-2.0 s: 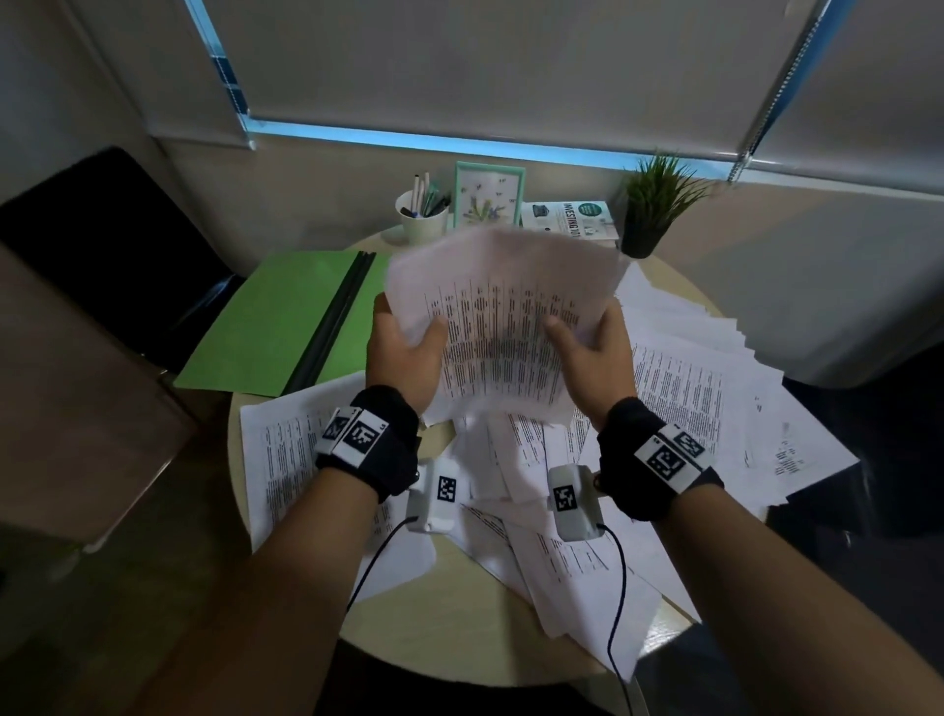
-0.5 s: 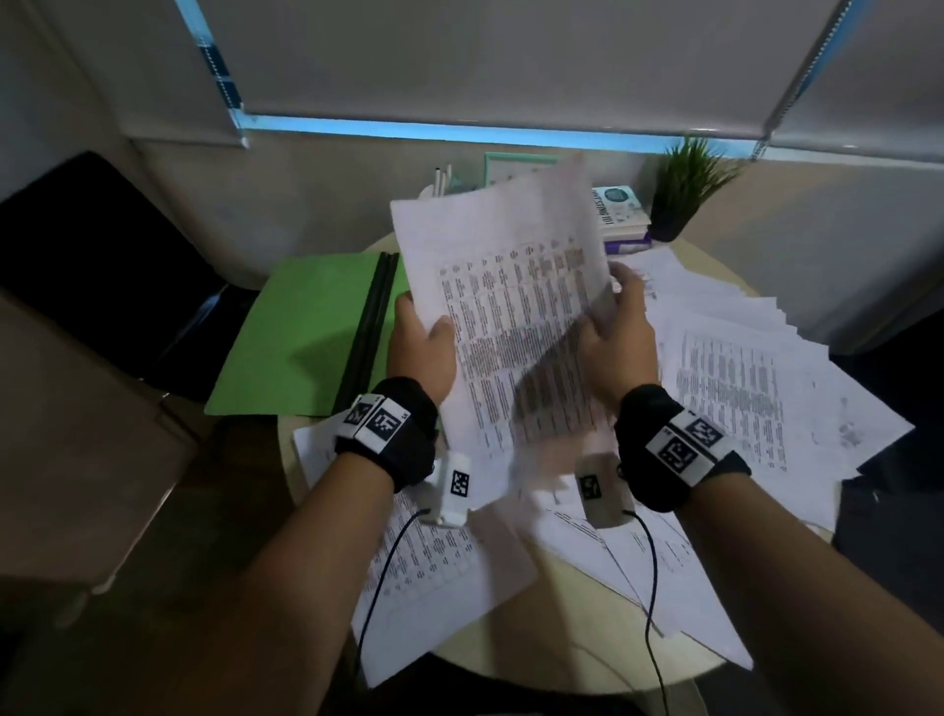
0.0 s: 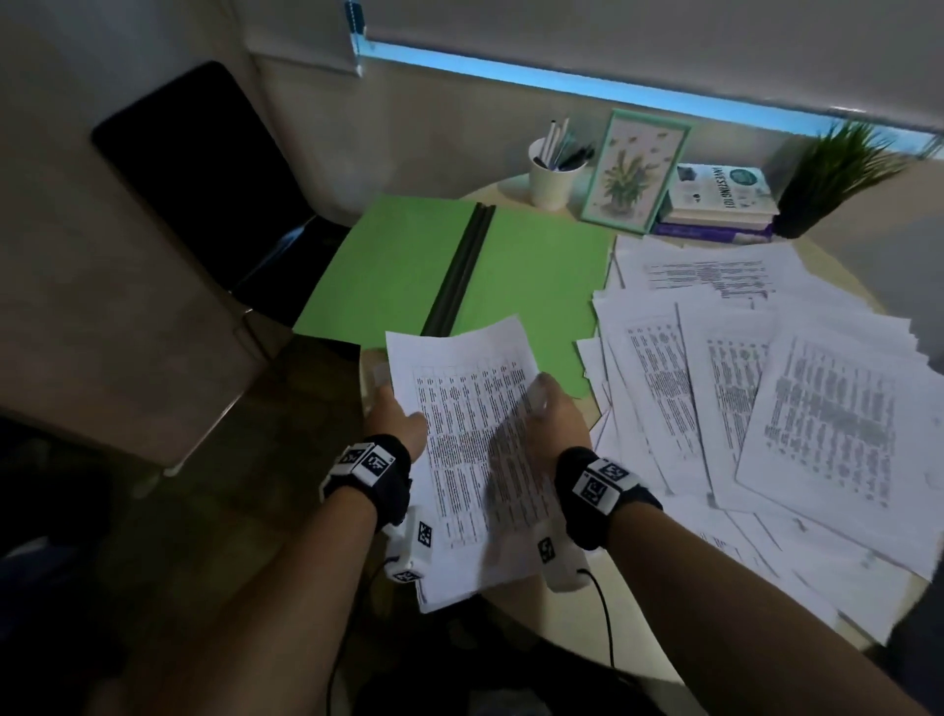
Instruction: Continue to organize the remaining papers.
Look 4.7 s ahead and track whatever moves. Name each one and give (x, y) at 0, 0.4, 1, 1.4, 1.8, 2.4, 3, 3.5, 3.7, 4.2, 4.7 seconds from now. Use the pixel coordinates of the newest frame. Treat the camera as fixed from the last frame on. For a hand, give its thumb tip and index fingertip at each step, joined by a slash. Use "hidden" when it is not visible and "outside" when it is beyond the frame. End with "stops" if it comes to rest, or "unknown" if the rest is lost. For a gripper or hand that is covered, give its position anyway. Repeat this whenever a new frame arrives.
bunch of printed papers: (475, 455) (467, 472) (460, 469) (461, 469) (451, 448) stops
bunch of printed papers: (836, 421) (836, 421) (836, 421) (836, 421) (836, 421) (782, 415) (680, 419) (645, 444) (651, 443) (670, 435) (696, 336)
left hand: (416, 414)/(406, 390) (390, 445)/(379, 427) (402, 426)/(390, 403) (416, 422)/(373, 391) (569, 376)/(522, 339) (713, 426)/(651, 407) (689, 434)/(635, 408) (646, 444)/(603, 439) (612, 450)/(601, 443) (660, 390)/(592, 396) (688, 321)/(645, 328)
right hand: (549, 419)/(535, 386) (524, 432)/(534, 395) (504, 427)/(520, 393) (514, 401)/(536, 375) (618, 386)/(637, 365) (786, 465)/(842, 446) (816, 431)/(814, 424) (716, 435)/(720, 431) (726, 426)/(726, 423) (760, 419)/(755, 432) (806, 338)/(798, 337)

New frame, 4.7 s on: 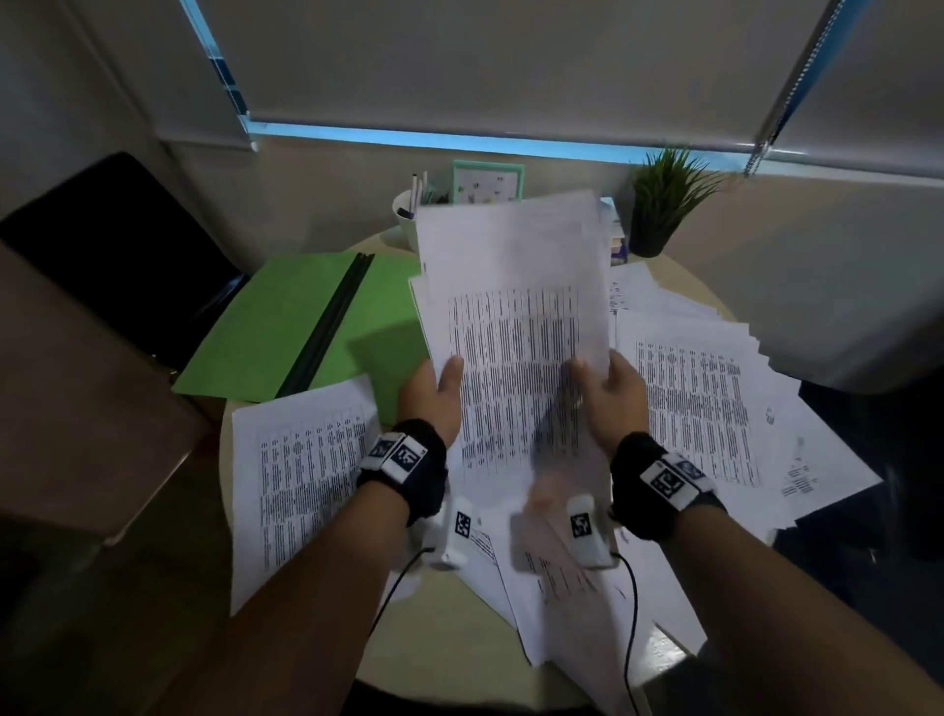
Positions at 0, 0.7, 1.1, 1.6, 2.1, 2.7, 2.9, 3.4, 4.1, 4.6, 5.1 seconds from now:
bunch of printed papers: (513, 362) (512, 323) (506, 327) (502, 334) (513, 329) (429, 357) (369, 414) (326, 494) (318, 505) (319, 509) (303, 501)
left hand: (457, 351)/(442, 360) (428, 285)/(411, 278) (437, 322)/(422, 304) (423, 328)/(404, 313) (446, 347)/(435, 338) (335, 346)/(329, 324) (273, 397)/(269, 383) (244, 498)/(244, 478) (236, 483)/(207, 449) (243, 475)/(203, 445) (392, 413)/(365, 383)
right hand: (577, 357)/(576, 357) (584, 303)/(595, 287) (555, 322)/(568, 307) (567, 310)/(578, 297) (574, 351)/(580, 339) (494, 326)/(506, 309) (419, 377)/(438, 354) (361, 442)/(374, 423) (333, 438)/(370, 415) (344, 416)/(372, 409) (468, 399)/(480, 384)

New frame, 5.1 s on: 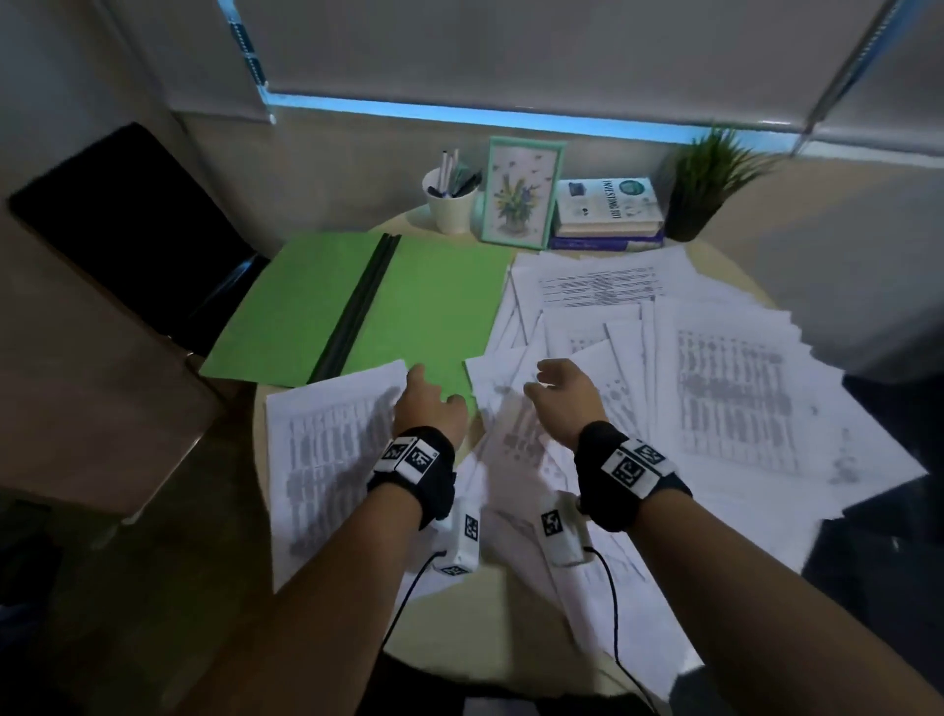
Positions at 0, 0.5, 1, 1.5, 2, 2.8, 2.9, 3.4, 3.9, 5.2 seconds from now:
bunch of printed papers: (735, 402) (735, 402) (694, 405) (641, 461) (633, 485) (617, 486) (614, 483) (550, 459) (535, 463) (535, 443)
left hand: (450, 396)/(419, 365) (643, 418)/(598, 385) (668, 426)/(647, 415) (604, 472)/(598, 461) (588, 438)/(534, 421) (569, 452)/(532, 442) (575, 460)/(533, 443) (513, 441)/(493, 454) (504, 477)/(490, 462) (520, 471)/(487, 465)
right hand: (529, 384)/(538, 369) (760, 447)/(839, 427) (726, 454)/(799, 420) (699, 439)/(749, 418) (679, 458)/(701, 447) (684, 421)/(685, 439) (661, 439)/(671, 445) (660, 412)/(652, 427) (663, 424)/(714, 399) (639, 428)/(668, 423)

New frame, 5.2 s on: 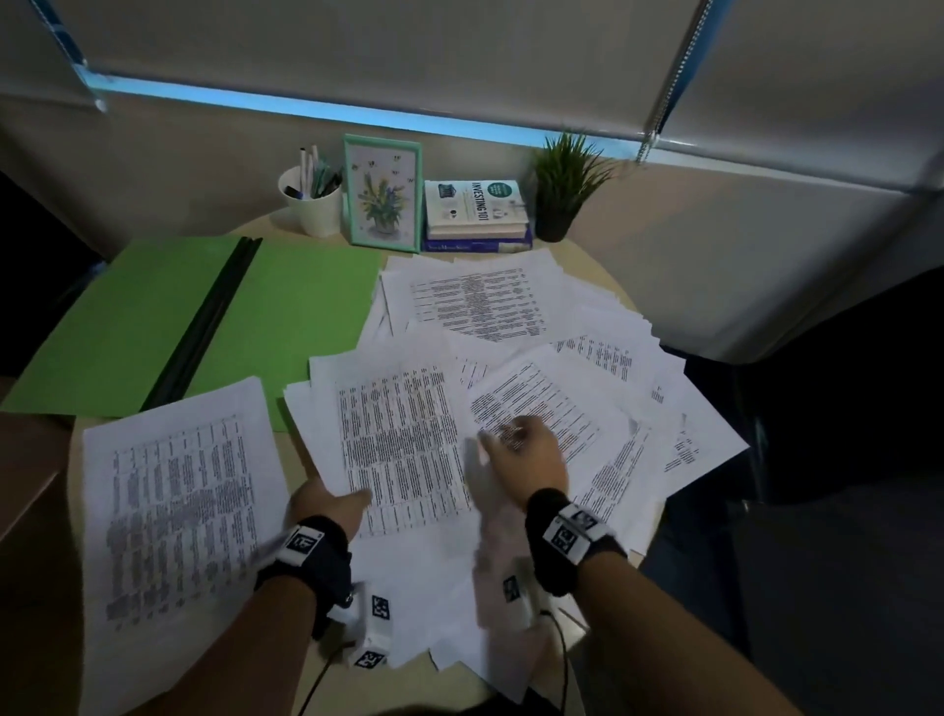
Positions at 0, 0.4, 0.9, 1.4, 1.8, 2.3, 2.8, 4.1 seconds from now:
bunch of printed papers: (401, 455) (397, 454) (401, 456) (375, 477) (417, 491) (346, 342) (288, 356) (236, 304)
left hand: (369, 491)/(339, 487) (364, 491)/(341, 492) (372, 488)/(328, 485) (324, 459)/(321, 476) (385, 475)/(353, 466) (288, 375)/(276, 373) (246, 334)/(212, 305) (235, 305)/(209, 249)
right hand: (478, 434)/(512, 424) (556, 437)/(618, 428) (595, 269)/(599, 259) (492, 314)/(504, 298) (463, 420)/(466, 389) (427, 326)/(421, 316) (396, 317)/(405, 293) (397, 341)/(403, 334)

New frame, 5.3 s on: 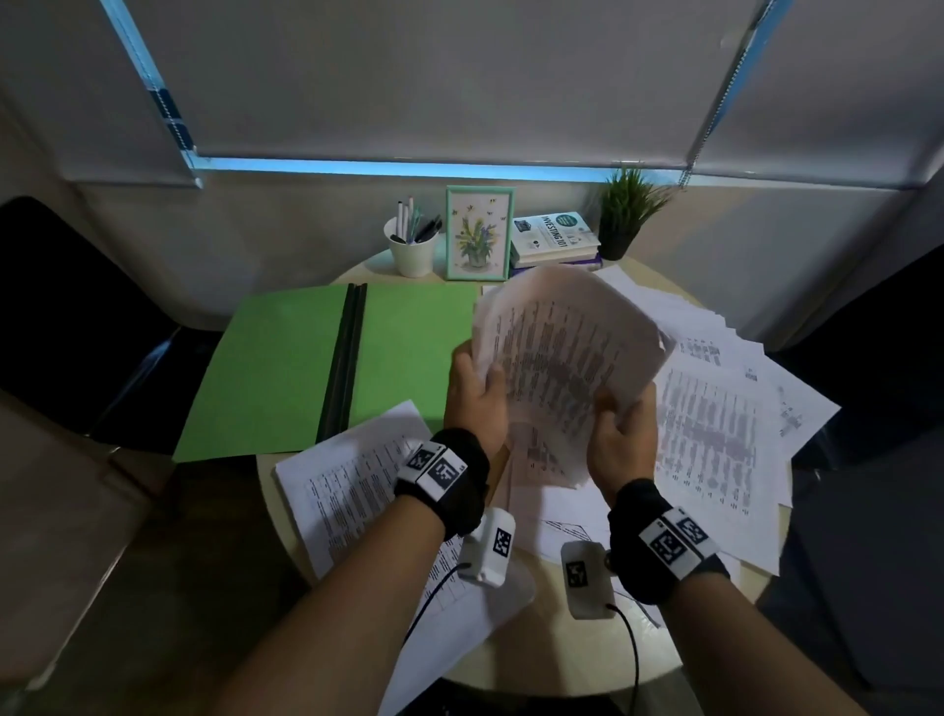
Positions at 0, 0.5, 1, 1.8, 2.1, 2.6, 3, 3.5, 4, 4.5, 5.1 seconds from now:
bunch of printed papers: (561, 369) (434, 411) (395, 542) (393, 543) (391, 545) (374, 532) stops
bunch of printed papers: hidden hidden (574, 420) (574, 420) (574, 420) (574, 420) (574, 420) (578, 409) (572, 289) (575, 254) (558, 411)
left hand: (499, 363)/(487, 355) (337, 375)/(355, 395) (297, 518)/(304, 537) (295, 522)/(290, 523) (286, 524)/(284, 521) (478, 451)/(469, 436) (564, 453)/(491, 413) (545, 437)/(509, 435) (523, 327)/(496, 321) (544, 314)/(520, 307) (521, 450)/(504, 442)
right hand: (610, 391)/(616, 382) (489, 350)/(496, 307) (437, 458)/(428, 427) (441, 461)/(439, 440) (442, 463)/(443, 437) (565, 435)/(579, 424) (695, 446)/(748, 437) (699, 448)/(758, 436) (700, 447)/(764, 439) (725, 451)/(780, 416) (758, 440)/(784, 424)

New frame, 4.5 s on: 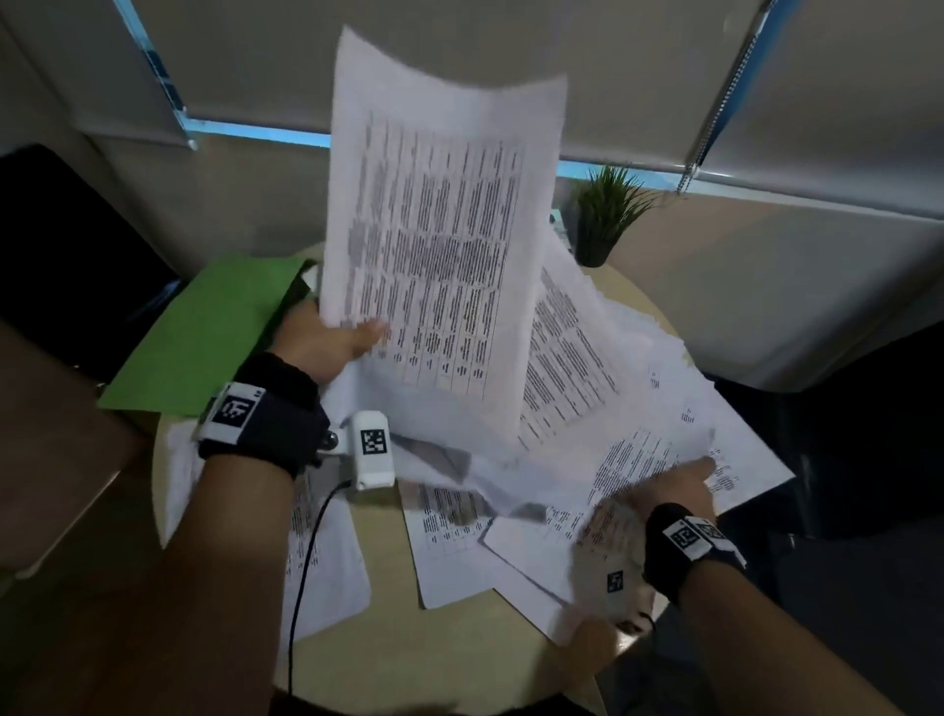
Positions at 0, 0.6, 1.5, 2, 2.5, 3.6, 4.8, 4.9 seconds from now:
bunch of printed papers: (435, 258) (448, 422) (456, 393) (417, 447) (470, 474) (477, 333) (448, 363) (451, 361)
left hand: (385, 319)/(372, 308) (393, 456)/(382, 444) (390, 417)/(376, 407) (346, 480)/(353, 468) (402, 499)/(386, 473) (403, 361)/(396, 338) (367, 346)/(355, 336) (375, 369)/(369, 357)
right hand: (624, 500)/(702, 473) (661, 495)/(702, 483) (533, 448)/(540, 445) (590, 457)/(600, 456) (552, 463)/(550, 460) (520, 360)/(528, 340) (501, 354)/(523, 324) (504, 378)/(518, 358)

